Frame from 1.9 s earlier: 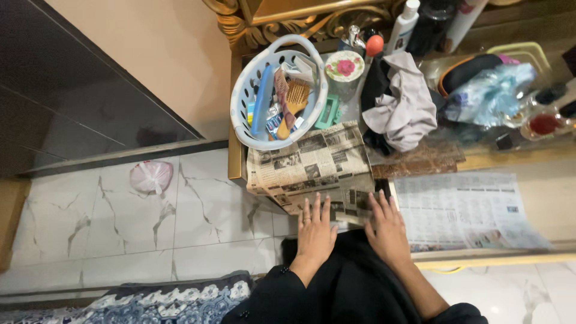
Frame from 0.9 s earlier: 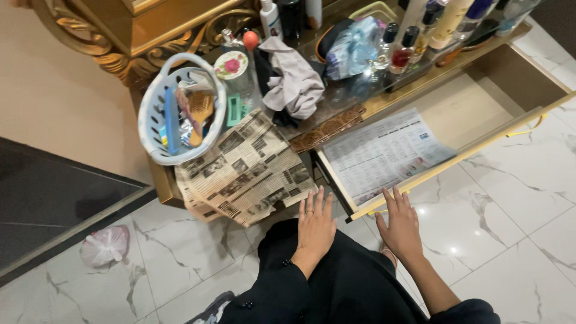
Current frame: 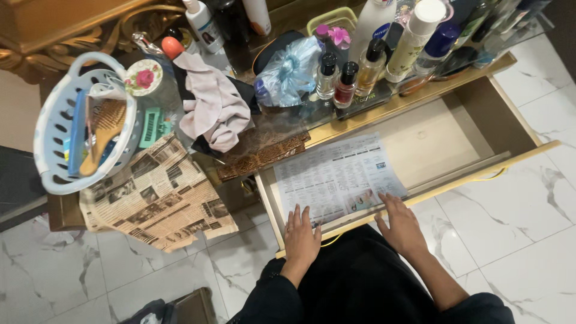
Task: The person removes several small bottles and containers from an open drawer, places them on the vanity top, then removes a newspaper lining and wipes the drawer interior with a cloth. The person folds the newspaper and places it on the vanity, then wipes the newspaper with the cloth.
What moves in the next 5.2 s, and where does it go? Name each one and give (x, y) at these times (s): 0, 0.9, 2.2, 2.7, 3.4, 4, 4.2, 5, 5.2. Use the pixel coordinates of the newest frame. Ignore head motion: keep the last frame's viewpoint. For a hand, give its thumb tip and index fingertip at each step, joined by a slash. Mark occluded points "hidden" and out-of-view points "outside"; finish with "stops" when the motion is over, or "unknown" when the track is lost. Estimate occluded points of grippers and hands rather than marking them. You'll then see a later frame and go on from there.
white printed newspaper sheet: (335, 180) (343, 180) (344, 172) (367, 193) (397, 197) (355, 187) (314, 200) (220, 224) (208, 228)
left hand: (319, 228)/(305, 207) (315, 224)/(298, 219) (337, 207)/(340, 207) (337, 222)/(321, 217) (362, 226)/(354, 215) (318, 241)/(304, 230) (283, 230)/(283, 224) (193, 219)/(203, 210) (172, 223)/(193, 211)
right hand: (377, 217)/(383, 194) (383, 192)/(393, 184) (391, 185)/(388, 185) (421, 211)/(414, 207) (389, 211)/(384, 208) (339, 218)/(327, 218) (303, 221)/(293, 218) (233, 257)/(246, 226) (211, 265)/(222, 251)

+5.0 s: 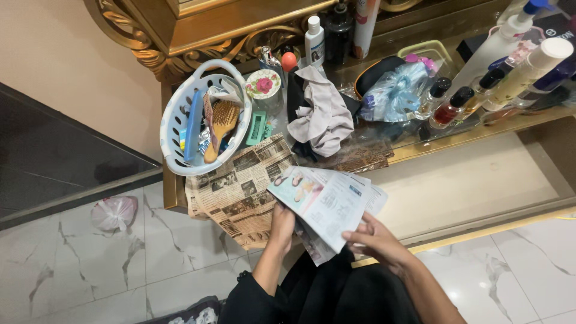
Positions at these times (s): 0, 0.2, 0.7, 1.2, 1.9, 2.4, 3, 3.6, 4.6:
white printed newspaper sheet: (326, 205) (319, 206) (314, 199) (297, 210) (261, 202) (256, 199) stops
left hand: (295, 198)/(300, 192) (283, 196)/(298, 189) (282, 198)/(289, 188) (245, 204)/(250, 196) (223, 202)/(193, 192) (276, 185)/(257, 164) (283, 196)/(264, 172) (282, 198)/(263, 172) (265, 192)/(247, 164)
right hand: (346, 237)/(348, 212) (321, 242)/(324, 233) (321, 223)/(333, 213) (373, 191)/(364, 186) (292, 196)/(303, 158) (292, 193)/(289, 170) (254, 150)/(255, 141) (252, 138)/(258, 149) (261, 174)/(260, 151)

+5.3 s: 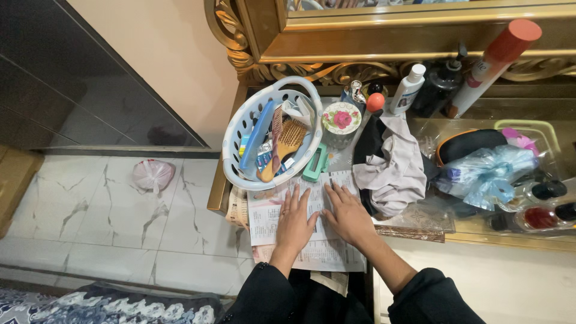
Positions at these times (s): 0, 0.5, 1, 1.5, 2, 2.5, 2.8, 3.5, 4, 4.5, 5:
white printed newspaper sheet: (306, 221) (304, 219) (304, 223) (307, 223) (306, 222) (304, 222) (303, 221) (302, 196) stops
light grey cloth: (394, 167) (394, 167) (394, 167) (394, 167) (394, 167) (394, 167) (394, 167) (394, 167) (398, 170) (422, 244) (438, 284)
light blue plastic basket with combs: (272, 135) (272, 135) (272, 135) (263, 136) (263, 135) (264, 136) (267, 135) (269, 121) stops
left hand: (317, 214)/(307, 189) (322, 216)/(307, 190) (318, 219)/(277, 188) (304, 215)/(273, 186) (294, 211)/(278, 191) (296, 214)/(276, 191) (292, 209)/(277, 189) (343, 220)/(332, 193) (367, 224)/(359, 194) (399, 250)/(399, 223) (384, 227)/(390, 228)
right hand: (324, 211)/(329, 184) (327, 221)/(328, 195) (323, 221)/(321, 195) (283, 196)/(282, 180) (286, 196)/(281, 178) (285, 197)/(278, 178) (286, 195)/(281, 178) (366, 202)/(378, 180) (406, 202)/(411, 183) (453, 252)/(443, 236) (511, 303)/(488, 282)

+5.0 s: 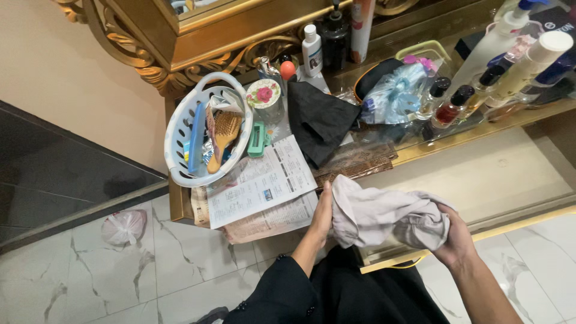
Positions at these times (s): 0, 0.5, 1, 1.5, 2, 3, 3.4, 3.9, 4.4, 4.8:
light grey cloth: (387, 216) (416, 216) (419, 201) (393, 203) (365, 215) (362, 202) (366, 204) (369, 242) (409, 234) (398, 235)
left hand: (327, 187)/(336, 188) (354, 201)/(355, 199) (388, 210)/(370, 197) (363, 210)/(361, 201) (356, 205)/(356, 193) (352, 205)/(350, 187) (354, 203)/(351, 188) (351, 204)/(351, 192) (349, 209)/(350, 194) (347, 210)/(330, 198)
right hand: (439, 205)/(421, 198) (470, 206)/(462, 202) (471, 202)/(473, 187) (401, 218)/(404, 200) (356, 231)/(349, 218) (345, 201)/(346, 192) (353, 217)/(349, 206) (365, 255)/(365, 252) (406, 243)/(410, 239) (395, 248)/(396, 244)

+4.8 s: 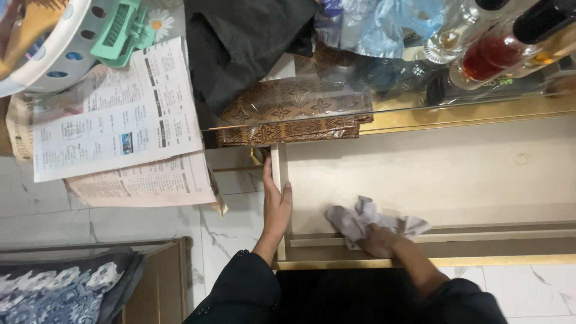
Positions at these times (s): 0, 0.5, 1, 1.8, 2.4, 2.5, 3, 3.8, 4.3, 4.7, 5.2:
light grey cloth: (369, 223) (299, 216) (292, 196) (289, 175) (330, 228) (336, 236) (422, 218) (475, 212) (462, 221) (538, 226) outside
left hand: (288, 183)/(268, 158) (251, 199)/(272, 188) (247, 205)/(270, 193) (260, 205)/(273, 196) (323, 210)/(319, 196) (336, 215)/(329, 199) (352, 233)/(341, 215) (361, 237)/(354, 225) (446, 238)/(423, 232) (486, 246)/(455, 230) (528, 253)/(491, 231)
right hand: (356, 243)/(362, 234) (296, 236)/(300, 226) (274, 227)/(287, 204) (272, 172)/(275, 169) (315, 252)/(321, 244) (335, 248)/(340, 244) (388, 233)/(402, 216) (450, 229)/(460, 218) (457, 241)/(455, 240) (535, 247)/(525, 247) (553, 246)/(546, 233)

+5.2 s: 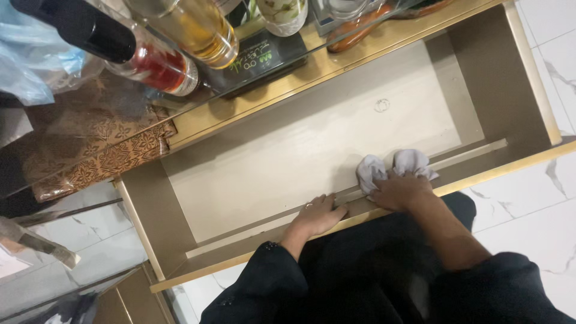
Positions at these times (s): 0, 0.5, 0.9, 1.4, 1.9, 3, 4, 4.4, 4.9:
light grey cloth: (394, 171) (486, 148) (427, 157) (492, 169) (489, 151) (428, 146) (420, 125) (436, 166) (308, 174)
left hand: (346, 208)/(331, 194) (356, 206)/(343, 191) (417, 198)/(403, 153) (491, 190)/(476, 174) (495, 183)/(483, 168) (453, 164)/(458, 154) (451, 145)/(460, 121) (459, 192)/(480, 184) (340, 171)/(315, 151)
right hand: (372, 193)/(377, 180) (452, 169)/(461, 156) (422, 191)/(413, 170) outside (568, 152)/outside (533, 164)/outside (537, 175)/outside (532, 174)/outside (523, 179)/(568, 158)

